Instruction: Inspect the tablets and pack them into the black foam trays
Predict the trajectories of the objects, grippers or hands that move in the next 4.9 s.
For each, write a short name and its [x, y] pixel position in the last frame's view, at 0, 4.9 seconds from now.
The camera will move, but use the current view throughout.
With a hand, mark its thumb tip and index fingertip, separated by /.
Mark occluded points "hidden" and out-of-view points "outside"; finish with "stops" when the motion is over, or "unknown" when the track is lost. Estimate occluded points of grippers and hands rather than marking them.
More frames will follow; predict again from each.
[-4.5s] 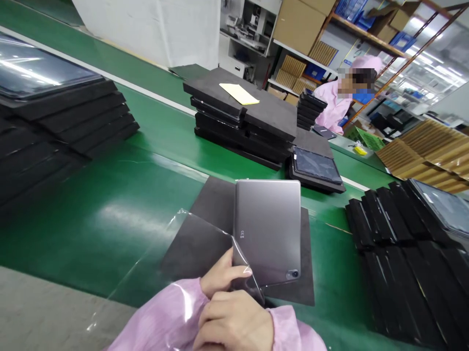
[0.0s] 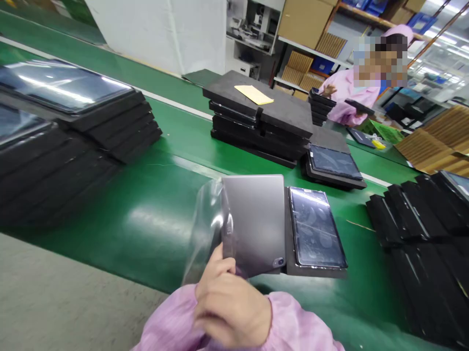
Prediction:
gray tablet: [317, 227] [349, 281]
gray tablet: [254, 222] [403, 192]
black foam tray: [289, 244] [425, 260]
clear protective film: [317, 227] [349, 281]
clear protective film: [210, 229] [403, 192]
left hand: [228, 260]/[239, 251] [365, 275]/[333, 235]
right hand: [188, 325]/[194, 331] outside

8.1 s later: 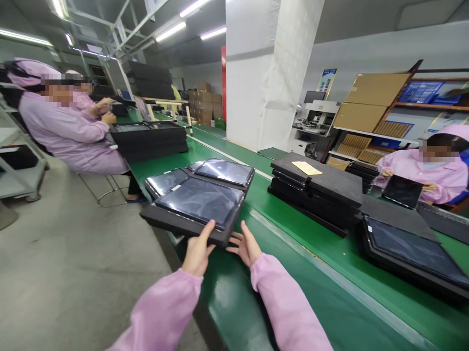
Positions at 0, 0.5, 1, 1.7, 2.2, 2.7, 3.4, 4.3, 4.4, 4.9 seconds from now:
black foam tray: [192, 224] [252, 217] [294, 281] [329, 334] [339, 338] [340, 329] stops
gray tablet: [222, 172] [253, 199] [283, 245] [295, 282] [295, 302] [297, 308] [295, 294] stops
gray tablet: [198, 201] [252, 245] outside outside outside outside stops
clear protective film: [222, 172] [253, 199] [283, 245] [294, 282] [295, 307] [298, 313] [318, 315] [327, 320] [325, 315] [295, 286]
clear protective film: [198, 201] [252, 245] outside outside outside outside stops
left hand: [214, 222]/[214, 227] [194, 309]/[204, 290] outside [261, 264]/[265, 264] [254, 301]/[254, 293] [256, 330]/[264, 282] [248, 350]/[261, 279] outside/[258, 276] outside/[258, 277] [256, 298]/[257, 276]

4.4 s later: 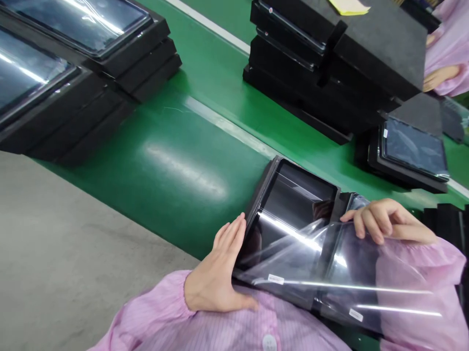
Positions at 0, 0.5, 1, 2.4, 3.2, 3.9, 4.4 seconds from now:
gray tablet: [355, 273] [355, 273] [355, 273] [355, 273] [355, 273] [340, 250] [342, 262]
clear protective film: [337, 273] [283, 225] [223, 205] hidden [263, 200] stops
clear protective film: [355, 273] [355, 273] [355, 273] [355, 273] [355, 273] [338, 249] [338, 260]
left hand: [257, 306]/[240, 221] [241, 234]/[239, 206] [238, 233]/[239, 210] [226, 247]/[222, 207] [225, 239]/[233, 207] [318, 297]/[348, 267] [312, 295]/[335, 273]
right hand: [380, 229]/[391, 238] [334, 195]/[324, 171] [313, 163]/[307, 149] unknown

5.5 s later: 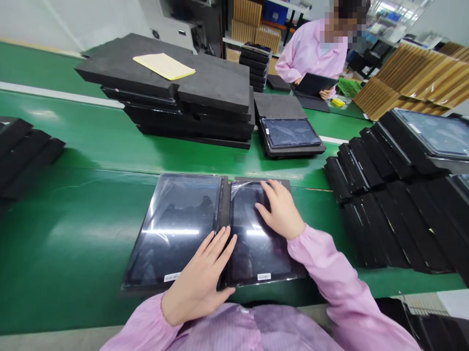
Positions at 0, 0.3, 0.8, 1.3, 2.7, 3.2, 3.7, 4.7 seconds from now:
clear protective film: [260, 234] [260, 233] [260, 231] [260, 220] [255, 231] [236, 251] [203, 285] [264, 236]
left hand: [229, 277]/[239, 234] [233, 274]/[234, 228] [236, 276]/[240, 270] [228, 254]/[230, 258] [230, 262]/[224, 225] [225, 262]/[222, 226] [225, 261]/[224, 228] [241, 247]/[234, 215]
right hand: [257, 203]/[257, 187] [242, 188]/[234, 186] [256, 191]/[249, 182] [303, 222]/[300, 219] [280, 245]/[270, 229] unknown

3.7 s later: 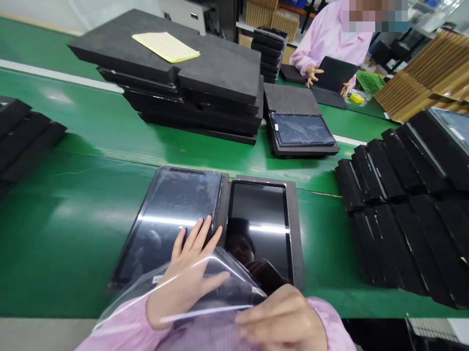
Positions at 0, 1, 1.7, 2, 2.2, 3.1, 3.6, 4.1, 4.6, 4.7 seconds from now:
gray tablet: [174, 224] [174, 224] [174, 224] [174, 224] [180, 286] [232, 176] [295, 202] [324, 204] [344, 241] [343, 249]
gray tablet: [259, 234] [258, 248] [167, 235] [180, 235] [177, 234] [227, 193] [281, 218] [303, 206] [320, 241] [321, 249]
clear protective film: [191, 297] [264, 243] [171, 232] [183, 232] [180, 232] [229, 189] [273, 217] [281, 208] [290, 233] [291, 237]
left hand: [220, 264]/[222, 229] [236, 259]/[232, 219] [119, 249]/[138, 225] [135, 237]/[145, 218] [136, 233]/[144, 215] [197, 213]/[199, 173] [214, 134]/[237, 165] [333, 71]/[304, 134] unknown
right hand: [258, 339]/[238, 328] [281, 239]/[290, 217] unknown

